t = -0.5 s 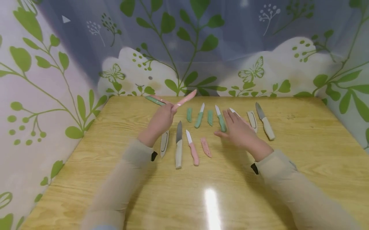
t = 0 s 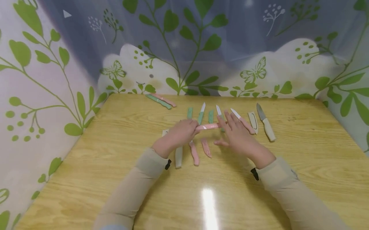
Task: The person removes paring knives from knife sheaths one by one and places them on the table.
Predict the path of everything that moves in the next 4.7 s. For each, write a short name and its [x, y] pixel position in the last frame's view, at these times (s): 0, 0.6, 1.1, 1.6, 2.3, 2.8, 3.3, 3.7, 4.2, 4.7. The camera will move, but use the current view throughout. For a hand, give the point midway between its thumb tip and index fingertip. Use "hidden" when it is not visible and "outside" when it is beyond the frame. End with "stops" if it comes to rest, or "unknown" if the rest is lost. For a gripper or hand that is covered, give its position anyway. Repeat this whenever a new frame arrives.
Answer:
pink paring knife: [197, 128] [205, 135] [208, 137] [209, 138] stops
pink knife sheath: [211, 127] [217, 135] [218, 137] [219, 138] [220, 137] stops
left hand: [198, 129] [204, 138] [206, 140] stops
right hand: [215, 128] [212, 138] [215, 138] [216, 139] [217, 139] stops

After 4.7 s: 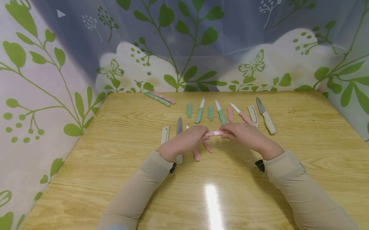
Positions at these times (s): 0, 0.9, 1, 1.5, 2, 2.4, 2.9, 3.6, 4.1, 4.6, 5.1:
pink knife sheath: [222, 132] [223, 132] [223, 132] [223, 132] [224, 131] [224, 132] [225, 131] [226, 131] [227, 130] [228, 129] [230, 129]
right hand: [220, 135] [220, 134] [220, 134] [221, 134] [221, 134] [221, 134] [222, 133] [222, 133] [223, 133] [224, 131] [225, 130]

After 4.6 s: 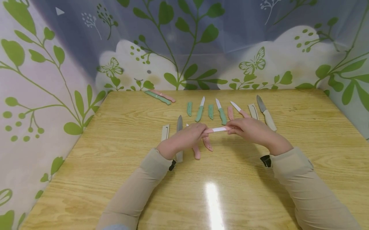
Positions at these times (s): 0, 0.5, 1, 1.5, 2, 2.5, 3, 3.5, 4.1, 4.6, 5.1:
pink paring knife: [212, 130] [212, 129] [209, 125] [207, 118] [217, 131] [218, 147] [220, 148] [219, 140] stops
pink knife sheath: [228, 128] [230, 127] [235, 122] [237, 121] [233, 136] [235, 142] [233, 143] stops
left hand: [207, 135] [207, 134] [203, 131] [204, 127] [215, 144] [216, 148] [218, 143] [207, 120] [161, 93] [160, 94] [162, 100]
right hand: [225, 129] [226, 128] [232, 123] [234, 123] [233, 137] [233, 141] [233, 143] stops

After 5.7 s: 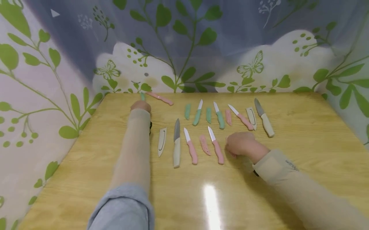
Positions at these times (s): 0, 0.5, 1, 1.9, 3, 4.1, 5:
green paring knife: [143, 100] [141, 103] [136, 99] [196, 123] [216, 139] [219, 140] [219, 140]
green knife sheath: [142, 96] [143, 98] [140, 93] [212, 119] [227, 138] stops
left hand: [146, 106] [158, 101] [139, 105] [196, 126] [215, 139] stops
right hand: [230, 149] [230, 149] [230, 139] [223, 123] [221, 138] [225, 139] [225, 138]

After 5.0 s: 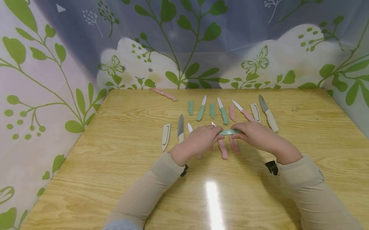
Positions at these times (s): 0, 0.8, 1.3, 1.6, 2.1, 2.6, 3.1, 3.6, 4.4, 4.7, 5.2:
green knife sheath: [234, 132] [235, 132] [235, 132] [236, 131] [236, 131] [237, 131] [238, 131] [238, 131] [240, 131] stops

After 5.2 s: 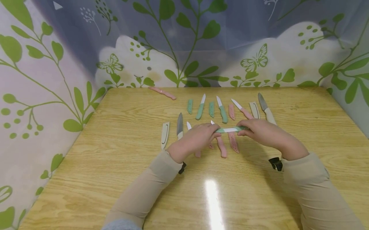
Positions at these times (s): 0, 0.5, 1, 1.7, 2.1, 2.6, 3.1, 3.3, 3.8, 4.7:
green paring knife: [224, 130] [224, 130] [224, 129] [223, 129] [221, 126] [223, 124] [241, 137] [242, 139] [244, 145] [243, 138]
green knife sheath: [241, 128] [242, 128] [243, 127] [247, 127] [252, 122] [261, 119] [262, 139] [263, 139] [262, 142] [261, 142]
left hand: [219, 132] [218, 132] [218, 132] [217, 132] [214, 130] [217, 132] [238, 140] [241, 138] [243, 136] [213, 106]
right hand: [234, 131] [235, 132] [236, 132] [238, 130] [244, 125] [253, 120] [256, 137] stops

